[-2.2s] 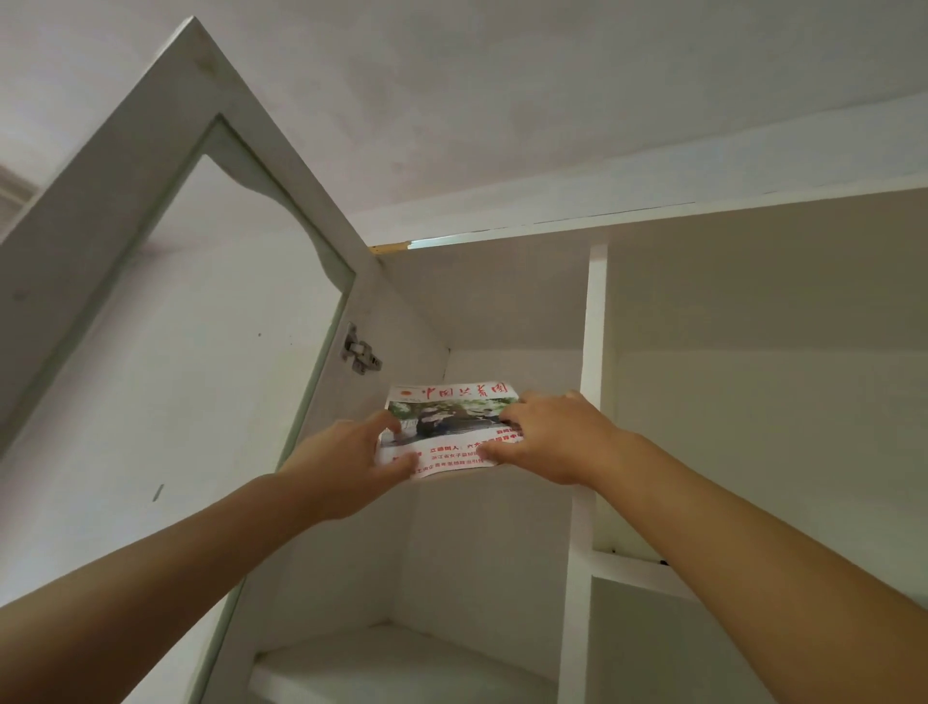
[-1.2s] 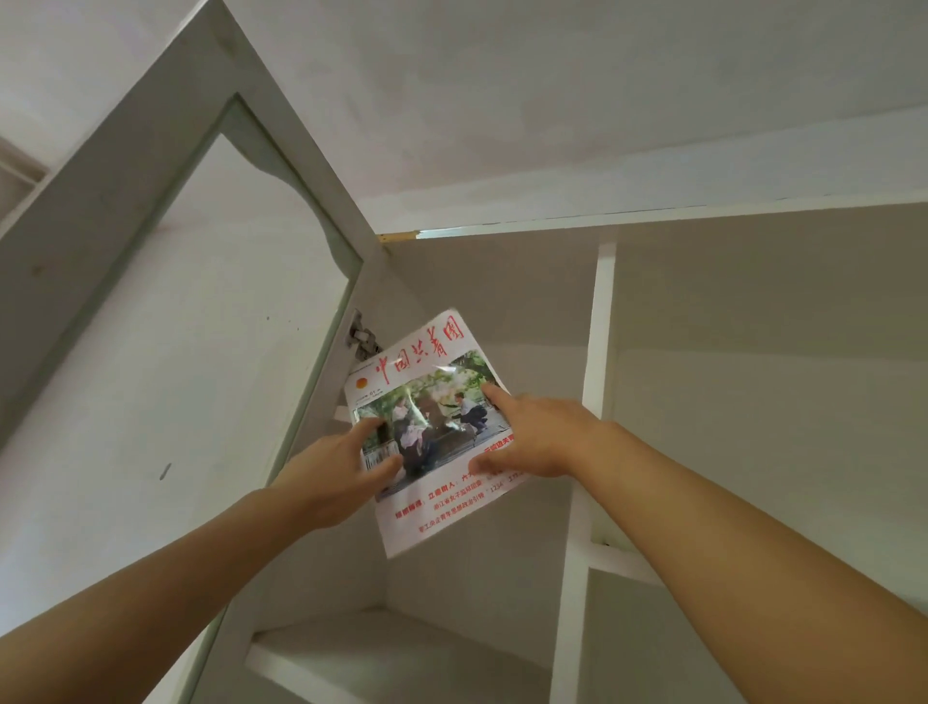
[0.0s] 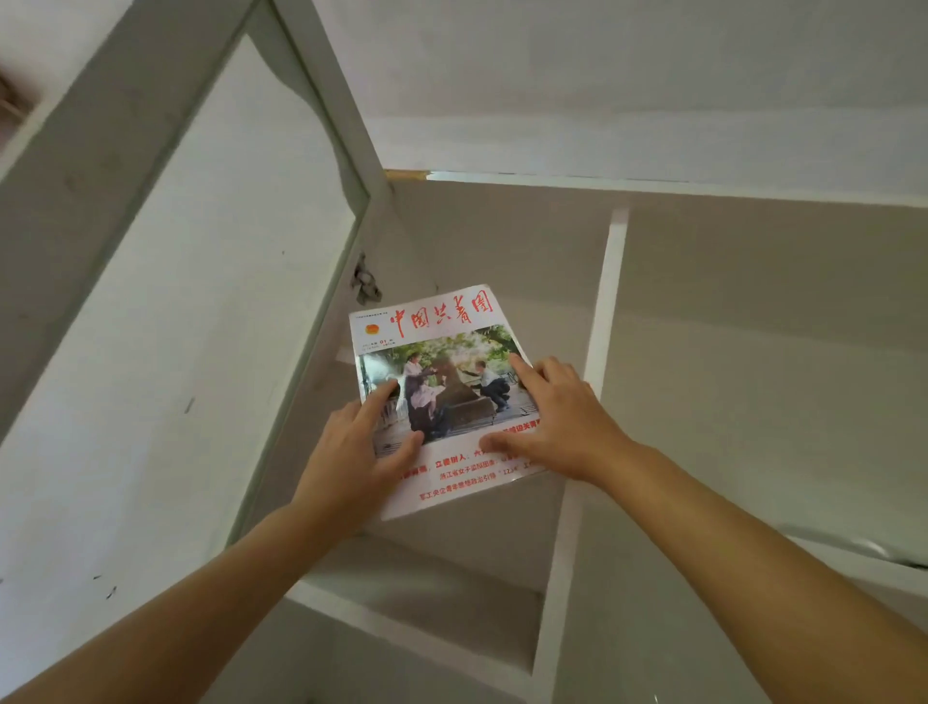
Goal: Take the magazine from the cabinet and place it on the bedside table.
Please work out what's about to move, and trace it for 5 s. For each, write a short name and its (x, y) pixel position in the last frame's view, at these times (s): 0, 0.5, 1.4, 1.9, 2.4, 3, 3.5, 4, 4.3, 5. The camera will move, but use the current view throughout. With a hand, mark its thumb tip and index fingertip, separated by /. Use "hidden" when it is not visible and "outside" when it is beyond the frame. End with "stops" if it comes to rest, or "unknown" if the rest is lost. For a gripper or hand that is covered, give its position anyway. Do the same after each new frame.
magazine with red Chinese title: (442, 395) (455, 497) outside hidden hidden hidden hidden hidden hidden hidden
left hand: (416, 435)/(392, 378) (409, 564)/(384, 477) unknown
right hand: (478, 435)/(514, 347) (490, 566)/(542, 449) outside unknown

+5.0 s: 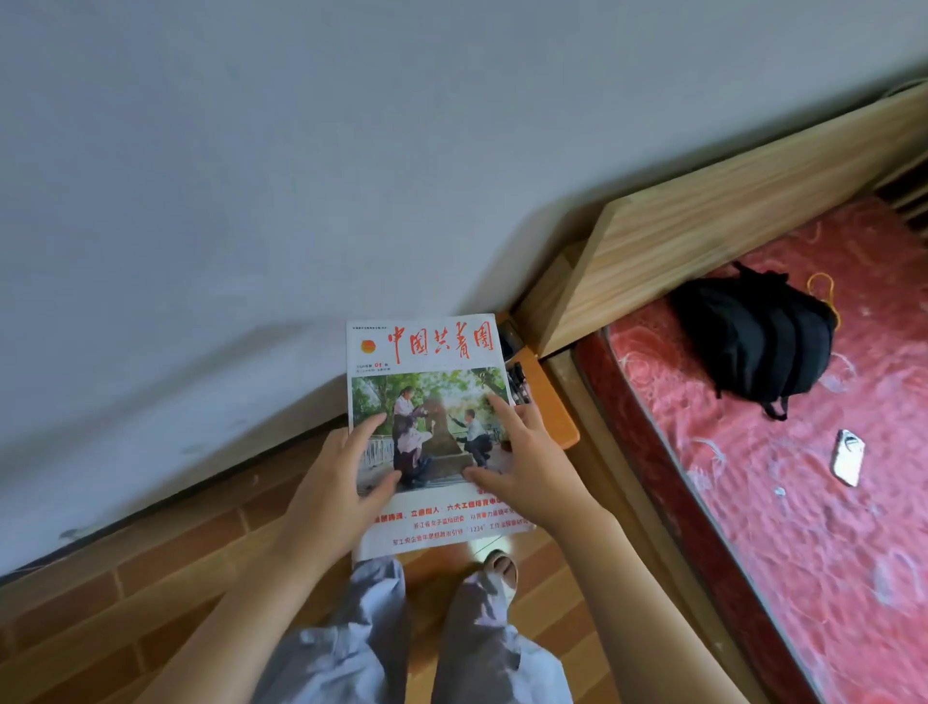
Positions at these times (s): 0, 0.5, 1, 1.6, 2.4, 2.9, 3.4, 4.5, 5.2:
magazine with red Chinese title: (432, 431) (449, 400) (449, 400) (451, 401) (459, 399) (462, 395) (465, 392) (483, 390) (483, 390)
left hand: (396, 472)/(382, 412) (429, 438)/(415, 400) (436, 433)/(420, 407) (428, 452)/(429, 424) (441, 456)/(438, 421) (446, 450)/(442, 417) (448, 446)/(445, 412) (492, 421)/(479, 394) (577, 429)/(573, 389)
right hand: (463, 467)/(492, 389) (476, 426)/(483, 370) (475, 422)/(476, 378) (473, 439)/(466, 404) (488, 434)/(477, 403) (493, 429)/(481, 399) (495, 427)/(484, 396) (529, 412)/(529, 391) (633, 460)/(645, 433)

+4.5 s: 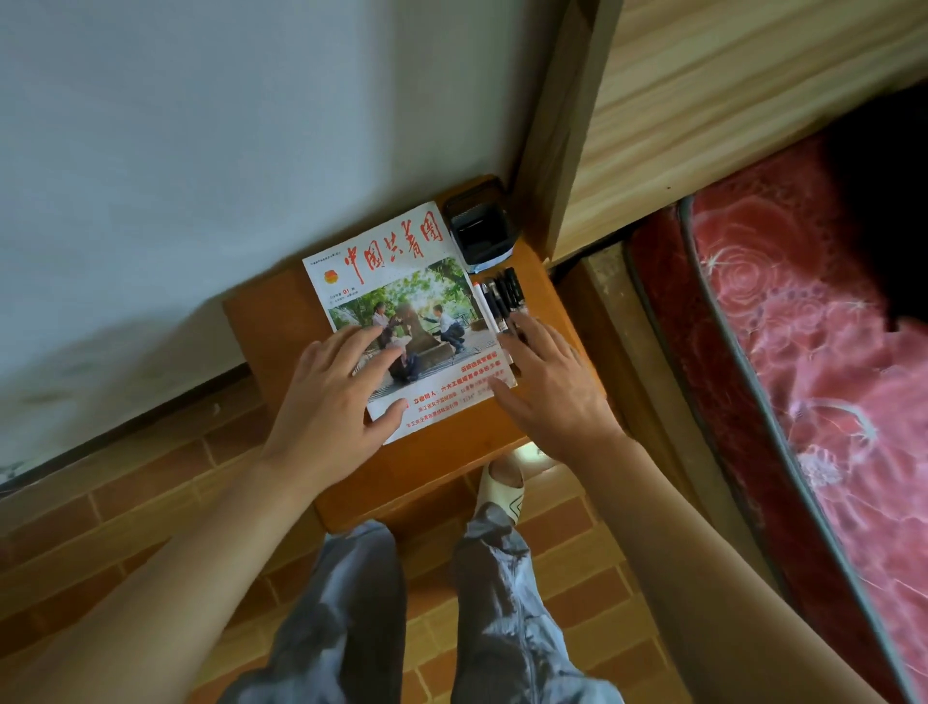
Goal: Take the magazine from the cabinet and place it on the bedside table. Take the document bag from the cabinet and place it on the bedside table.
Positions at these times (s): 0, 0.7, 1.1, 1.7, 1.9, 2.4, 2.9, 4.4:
left hand: (407, 396)/(397, 340) (499, 512)/(510, 384) unknown
right hand: (489, 375)/(501, 330) (670, 595)/(724, 497) outside unknown

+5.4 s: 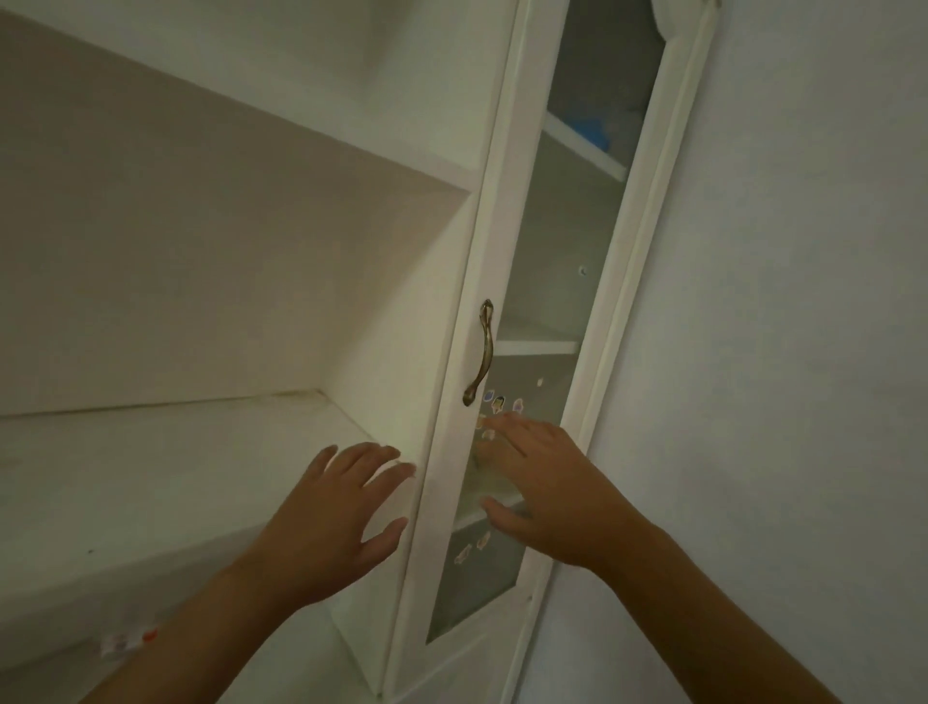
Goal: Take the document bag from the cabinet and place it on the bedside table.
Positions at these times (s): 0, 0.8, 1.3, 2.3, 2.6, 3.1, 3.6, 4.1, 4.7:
white-framed glass cabinet door: (544, 312) (538, 299) (540, 309) (657, 343) (688, 358) (722, 378) (732, 372) (734, 373) (655, 400)
left hand: (403, 520)/(407, 471) (414, 506)/(418, 455) (443, 489)/(446, 434) (599, 517)/(636, 465) (652, 525)/(693, 472) (711, 536)/(745, 487) (751, 525)/(765, 482) (750, 526)/(757, 485) (597, 537)/(589, 498)
right hand: (477, 495)/(471, 442) (481, 416)/(474, 384) (489, 416)/(474, 378) (687, 487)/(653, 435) (754, 505)/(723, 449) (818, 524)/(799, 459) (822, 500)/(826, 456) (824, 502)/(824, 460) (665, 530)/(653, 498)

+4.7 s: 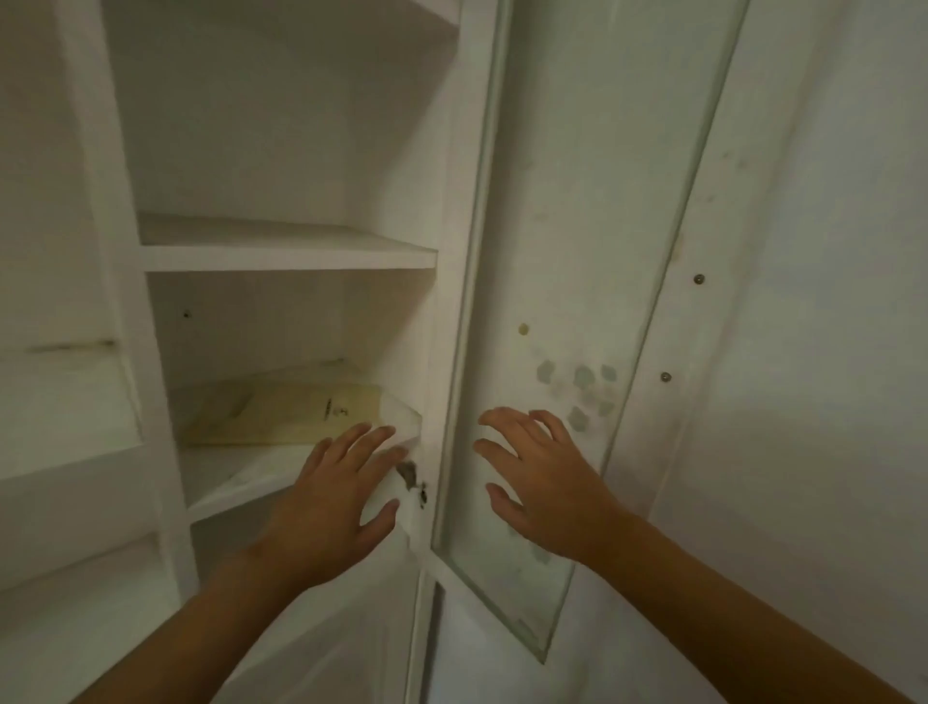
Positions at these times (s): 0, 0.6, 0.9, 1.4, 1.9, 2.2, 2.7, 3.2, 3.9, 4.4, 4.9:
pale yellow document bag: (283, 414) (283, 414) (283, 414) (290, 421) (292, 431) (302, 435) (285, 437) (294, 444) (303, 446) (326, 453) (335, 458)
left hand: (396, 500)/(403, 449) (275, 501)/(289, 455) (289, 477)/(299, 437) (309, 458)/(302, 422) (311, 478)/(308, 440) (292, 458)/(288, 426) (297, 465)/(290, 449) (321, 474)/(317, 448) (319, 466)/(312, 455) (298, 476)/(282, 461) (298, 432)/(275, 415)
right hand: (492, 482)/(481, 444) (362, 470)/(356, 434) (360, 456)/(347, 418) (366, 473)/(347, 424) (359, 479)/(343, 437) (343, 475)/(319, 451) (367, 444)/(345, 427) (348, 431)/(342, 428) (338, 444)/(337, 431) (372, 438)/(364, 419) (369, 434)/(381, 410)

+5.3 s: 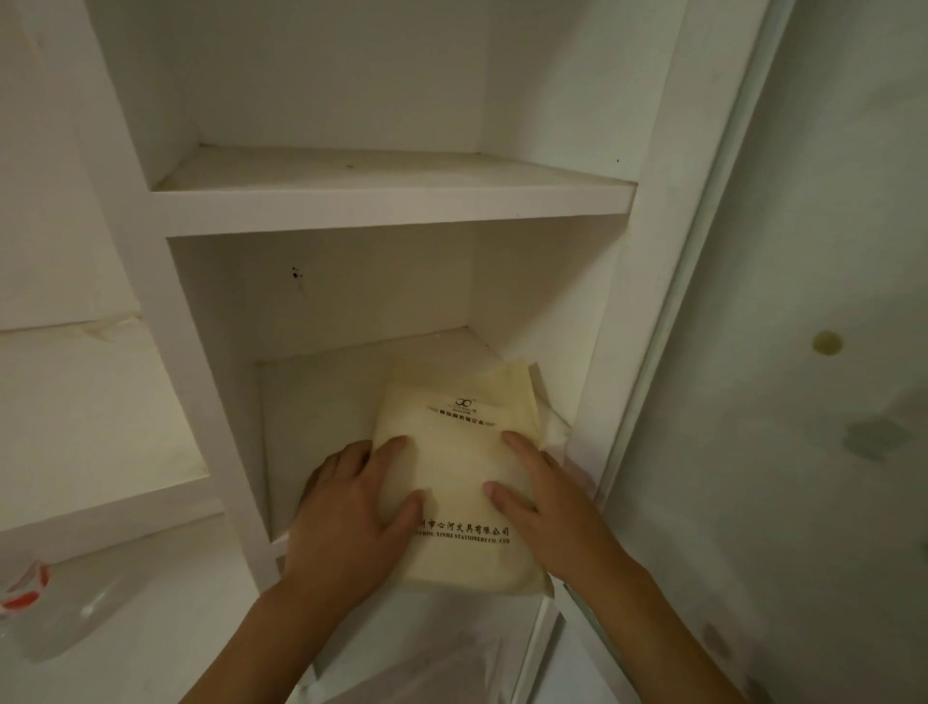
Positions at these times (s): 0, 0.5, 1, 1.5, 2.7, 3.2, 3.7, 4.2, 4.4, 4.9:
pale yellow document bag: (457, 476) (464, 492) (438, 576) outside hidden hidden hidden hidden hidden hidden
left hand: (418, 491)/(403, 444) (431, 533)/(413, 472) (414, 635)/(402, 569) outside unknown
right hand: (489, 480)/(503, 430) (493, 524)/(510, 453) (481, 613)/(484, 526) outside unknown

